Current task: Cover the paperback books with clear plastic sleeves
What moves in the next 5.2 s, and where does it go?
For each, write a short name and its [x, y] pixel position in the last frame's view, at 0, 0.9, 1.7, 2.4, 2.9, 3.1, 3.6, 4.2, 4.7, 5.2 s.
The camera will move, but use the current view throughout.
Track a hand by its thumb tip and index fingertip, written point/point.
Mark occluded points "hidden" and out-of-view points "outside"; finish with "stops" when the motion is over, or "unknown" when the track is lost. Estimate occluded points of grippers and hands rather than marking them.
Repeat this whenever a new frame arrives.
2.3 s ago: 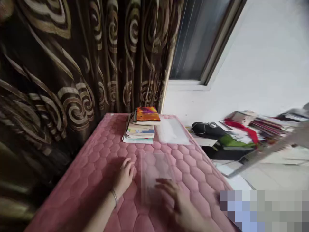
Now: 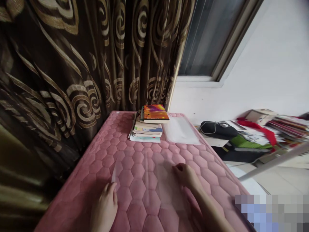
orange and purple paperback book: [156, 113] [156, 113] [151, 112] [172, 178] [168, 174] [167, 172] [168, 174] stops
clear plastic book sleeve: [149, 181] [149, 175] stops
left hand: [111, 191]/[116, 185] [171, 209]/[170, 180] [173, 210]/[171, 181] [147, 189]/[150, 172] [147, 182]/[149, 170] [146, 180]/[149, 166] [153, 208]/[152, 170] [155, 208]/[153, 176] unknown
right hand: [175, 167]/[176, 172] [170, 124]/[172, 127] [159, 111]/[159, 113] [189, 186]/[184, 185] unknown

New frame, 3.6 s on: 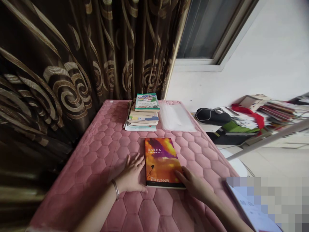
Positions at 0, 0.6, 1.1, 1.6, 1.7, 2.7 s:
right hand: [177, 170]/[180, 177] [177, 171]/[180, 178] [178, 171]/[178, 176] [177, 167]/[179, 170] [177, 159]/[177, 161] [170, 155]/[174, 155]

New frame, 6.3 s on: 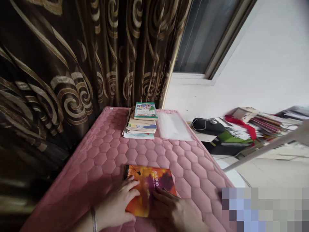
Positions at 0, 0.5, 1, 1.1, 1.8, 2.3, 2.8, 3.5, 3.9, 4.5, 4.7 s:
orange and purple paperback book: [150, 189] [148, 190] [151, 181] [150, 181] [151, 181] [150, 180] [150, 177] stops
clear plastic book sleeve: [148, 161] [148, 161] [150, 154] [150, 154] [149, 149] [149, 150] [147, 148] stops
left hand: [132, 220]/[142, 197] [134, 190]/[137, 195] [128, 146]/[126, 147] [130, 147]/[127, 146] [133, 148]/[133, 147] [135, 153]/[134, 148] [133, 150]/[132, 147] [135, 150]/[133, 149] [136, 154]/[131, 148] [132, 155]/[131, 149] [133, 153]/[131, 150]
right hand: [157, 212]/[151, 210] [163, 196]/[160, 200] [143, 162]/[136, 156] [141, 163]/[137, 156] [138, 170]/[135, 156] [137, 167]/[134, 157] [165, 152]/[168, 148] [164, 151]/[165, 154] [166, 153]/[166, 158] stops

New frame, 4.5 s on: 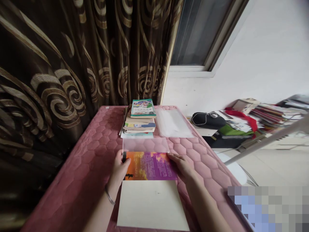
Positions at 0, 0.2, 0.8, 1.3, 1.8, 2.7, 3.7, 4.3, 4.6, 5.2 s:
right hand: [166, 154]/[168, 159] [166, 153]/[168, 159] [166, 155]/[169, 160] [165, 156]/[168, 161] [166, 155]/[168, 159] [166, 155]/[169, 159] [168, 155]/[170, 161] [167, 156]/[174, 165] [165, 159]/[169, 165] [165, 159]/[166, 164]

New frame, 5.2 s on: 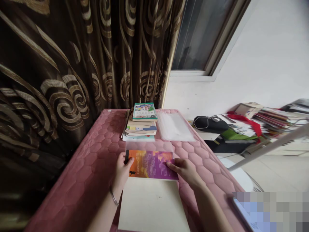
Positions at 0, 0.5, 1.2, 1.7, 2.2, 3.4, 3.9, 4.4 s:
orange and purple paperback book: [152, 182] [151, 180] [151, 178] [151, 177] [151, 176] [151, 175] [150, 176] [153, 190]
clear plastic book sleeve: [150, 151] [149, 151] [150, 152] [150, 152] [150, 153] [150, 154] [150, 155] [157, 168]
left hand: [133, 157]/[130, 155] [134, 158]/[130, 156] [133, 157]/[130, 156] [133, 158]/[131, 157] [133, 158]/[131, 157] [133, 158]/[130, 158] [130, 155]/[125, 148] [149, 165]/[149, 166]
right hand: [166, 162]/[168, 167] [165, 161]/[167, 167] [165, 159]/[172, 169] [166, 160]/[168, 167] [165, 165]/[167, 168] [165, 166]/[168, 168] [167, 166]/[164, 166] [173, 179]/[170, 177]

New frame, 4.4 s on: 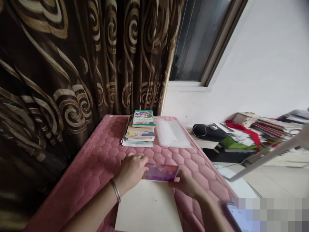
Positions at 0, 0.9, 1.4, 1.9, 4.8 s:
orange and purple paperback book: [150, 192] [150, 201] [149, 203] [148, 201] [149, 182]
clear plastic book sleeve: [154, 171] [152, 194] [150, 198] [148, 197] [148, 180]
left hand: [146, 168]/[147, 168] [147, 213]/[147, 210] [142, 178]/[140, 176] [138, 179]/[135, 180] [162, 184]/[160, 169]
right hand: [169, 183]/[167, 181] [177, 198]/[167, 190] unknown

